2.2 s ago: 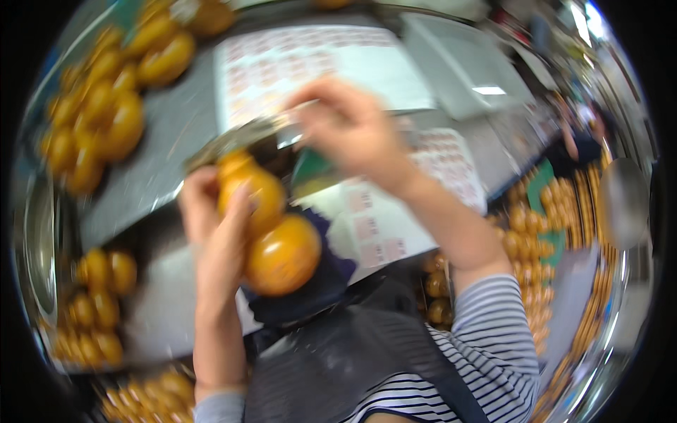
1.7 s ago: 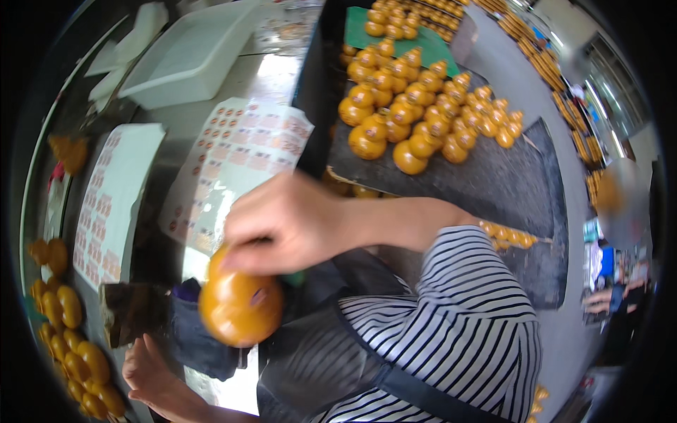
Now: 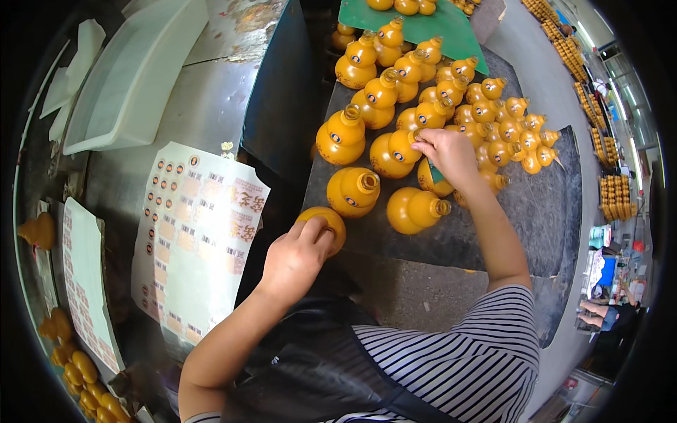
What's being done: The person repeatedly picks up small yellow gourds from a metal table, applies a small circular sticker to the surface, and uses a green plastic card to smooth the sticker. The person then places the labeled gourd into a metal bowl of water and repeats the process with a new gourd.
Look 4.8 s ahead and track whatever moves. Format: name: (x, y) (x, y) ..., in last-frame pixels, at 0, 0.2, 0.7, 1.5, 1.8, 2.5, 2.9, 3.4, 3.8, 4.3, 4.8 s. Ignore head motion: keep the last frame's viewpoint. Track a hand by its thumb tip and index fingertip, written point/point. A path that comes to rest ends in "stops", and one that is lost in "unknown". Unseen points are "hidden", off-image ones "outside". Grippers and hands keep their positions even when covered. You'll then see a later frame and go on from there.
green plastic card: (436, 172) (426, 154) (386, 139) (408, 203) (484, 198) (465, 188) (452, 242) (444, 232) (498, 204) (496, 197) (360, 130)
yellow gourd bottle: (434, 178) (434, 178) (434, 178) (442, 175) (445, 175) (440, 167) (446, 171) (446, 171) (446, 171) hidden hidden
left hand: (326, 248)/(326, 238) (326, 250)/(326, 238) (328, 249)/(329, 237) (324, 241)/(325, 233) (331, 237)/(322, 227) (270, 274)/(270, 268) (258, 293)/(260, 288) (254, 304)/(254, 298) (244, 306)/(245, 301) (246, 314)/(244, 306) unknown
right hand: (413, 148)/(421, 143) (394, 125)/(400, 119) (354, 117)/(361, 111) (379, 177)/(385, 169) (466, 163)/(475, 161) (458, 157)/(465, 154) (436, 219)/(449, 212) (430, 199)/(438, 197) (501, 173)/(508, 179) (493, 163)/(493, 158) (340, 81)/(323, 94)

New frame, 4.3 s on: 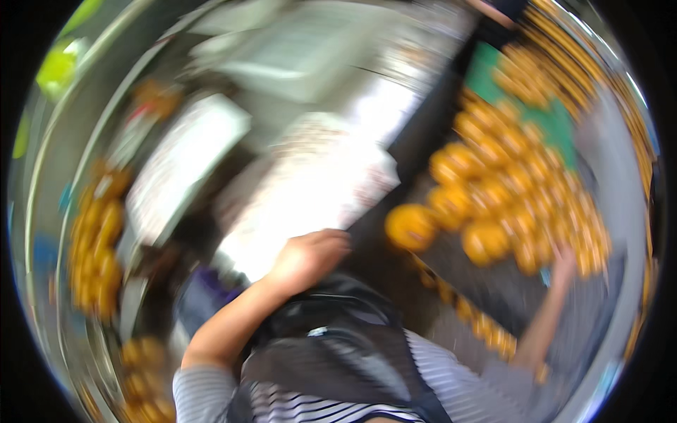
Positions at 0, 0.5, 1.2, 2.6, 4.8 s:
green plastic card: (547, 277) (478, 167) (275, 143) (310, 152) (322, 219)
yellow gourd bottle: hidden hidden (74, 289) (117, 360) hidden
left hand: (340, 254)/(343, 247) (88, 241)/(73, 231) (58, 308)/(58, 304) (115, 380)/(118, 389) unknown
right hand: (554, 246)/(556, 243) (479, 128)/(463, 134) (251, 118)/(254, 132) (290, 132)/(292, 141) (296, 200)/(284, 188)

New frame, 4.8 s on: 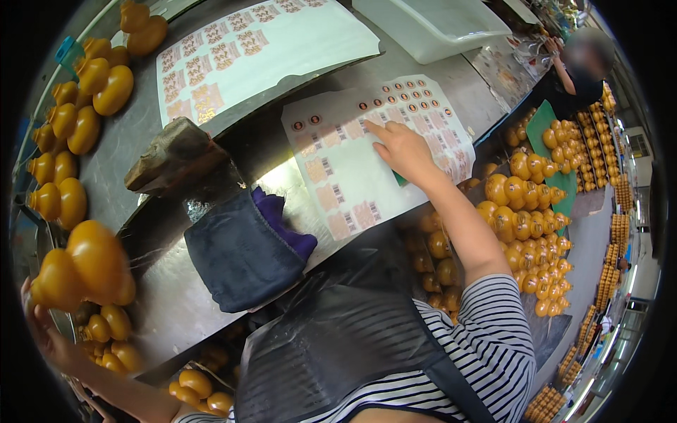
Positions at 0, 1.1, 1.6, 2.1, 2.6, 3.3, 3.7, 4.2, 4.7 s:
green plastic card: (400, 177) (422, 232) hidden hidden hidden (206, 228) (255, 281) (257, 235) (264, 219)
yellow gourd bottle: hidden (211, 218) (204, 219) (195, 216) (198, 214) (199, 219) (184, 233) (201, 216) (201, 216)
barcode label sticker: hidden (387, 202) (225, 253) (227, 256) (228, 255) (228, 260) (209, 262) (230, 252) (227, 250)
right hand: (379, 146)/(371, 127) (387, 201)/(384, 205) (263, 267)/(233, 260) (249, 264)/(216, 238) (253, 269)/(226, 232) (216, 232)/(172, 214) (266, 296)/(262, 304) (250, 231)/(245, 204) (260, 230)/(251, 206)

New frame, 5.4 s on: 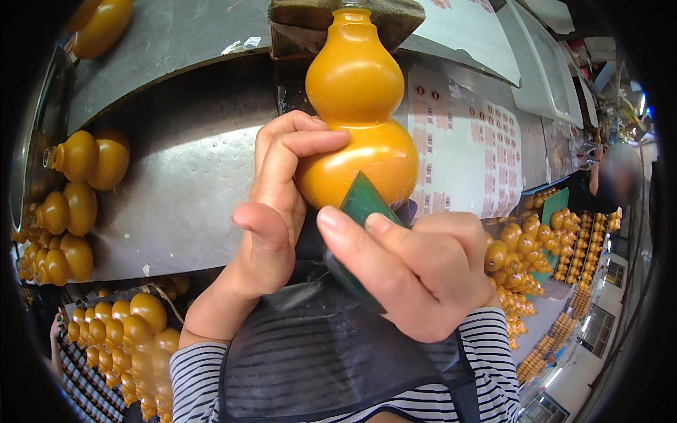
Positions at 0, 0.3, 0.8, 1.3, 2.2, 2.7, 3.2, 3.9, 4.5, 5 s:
green plastic card: (363, 227) (341, 231) (412, 266) (423, 261) (418, 255) (391, 231) (392, 241) (402, 215) (429, 135) (492, 103)
yellow gourd bottle: (355, 116) (359, 114) (360, 119) (360, 118) (360, 119) (359, 119) (358, 115) (358, 116) (368, 108) (333, 124)
barcode label sticker: (383, 178) (383, 184) (382, 185) (380, 185) (383, 185) (379, 181) (379, 184) (374, 184) (356, 191) (344, 196)
left hand: (204, 220)/(339, 134) (251, 196)/(343, 131) (339, 187)/(341, 136) (341, 189)/(336, 137) (344, 191)/(339, 138) (330, 187)/(337, 143) (351, 187)/(332, 137) (362, 185)/(326, 135) (383, 189)/(314, 92) (325, 217)/(292, 142)
right hand: (354, 240)/(324, 222) (336, 266)/(311, 255) (387, 273)/(396, 280) (393, 271)/(400, 278) (393, 265)/(391, 264) (376, 257)/(361, 247) (385, 237)/(397, 216) (396, 238)/(396, 246) (390, 115)/(405, 86) (497, 61)/(480, 64)

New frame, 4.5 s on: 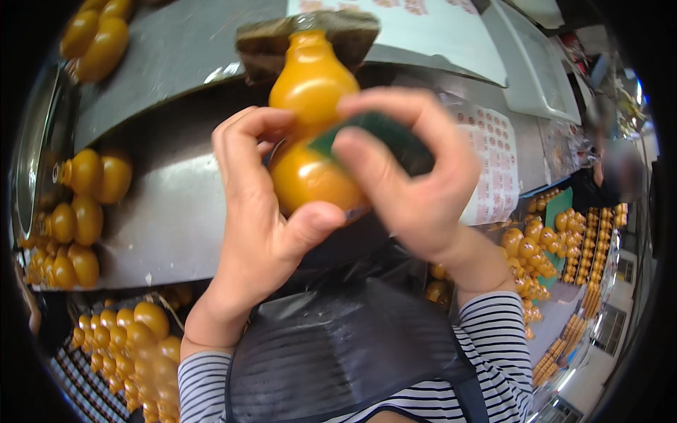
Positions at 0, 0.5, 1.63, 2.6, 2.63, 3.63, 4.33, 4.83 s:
green plastic card: (379, 143) (470, 102) hidden hidden hidden (388, 206) (388, 200) (397, 185)
yellow gourd bottle: (316, 125) (305, 140) (314, 133) (317, 132) (318, 133) (325, 141) (317, 136) (317, 129)
Chinese character sticker: hidden hidden (389, 178) (327, 185) (328, 186) (331, 173) (332, 183) (332, 192)
left hand: (324, 199)/(276, 115) (305, 229)/(262, 161) (310, 216)/(314, 146) (319, 212)/(325, 171) (319, 212)/(322, 170) (341, 212)/(308, 134) (321, 195)/(290, 115) (299, 166)/(263, 87)
right hand: (338, 128)/(351, 99) (472, 58)/(455, 64) (416, 203)/(406, 195) (348, 211)/(344, 164) (350, 211)/(345, 163) (390, 201)/(408, 184) (378, 212)/(381, 186) (350, 163)/(355, 132)

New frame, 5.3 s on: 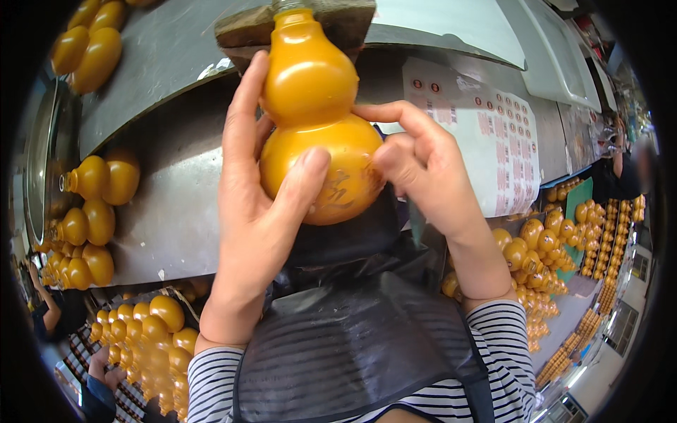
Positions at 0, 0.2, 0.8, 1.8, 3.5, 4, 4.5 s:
green plastic card: (418, 166) (421, 159) (407, 175) (281, 179) (346, 162) (398, 137) (464, 110)
yellow gourd bottle: (316, 122) (325, 119) (326, 119) (315, 98) (318, 118) (307, 132) (280, 144)
Chinese character sticker: (338, 184) (350, 177) (337, 190) hidden hidden (319, 190) (301, 212)
left hand: (330, 158)/(265, 60) (336, 161)/(256, 62) (341, 165)/(248, 64) (344, 206)/(283, 105) (151, 202)/(265, 109) (172, 159)/(256, 99) (168, 127)/(223, 95)
right hand: (361, 145)/(360, 126) (416, 91)/(383, 114) (394, 152)/(406, 105) (292, 167)/(236, 136) (348, 186)/(359, 170) (405, 118)/(409, 109) (449, 80)/(441, 69)

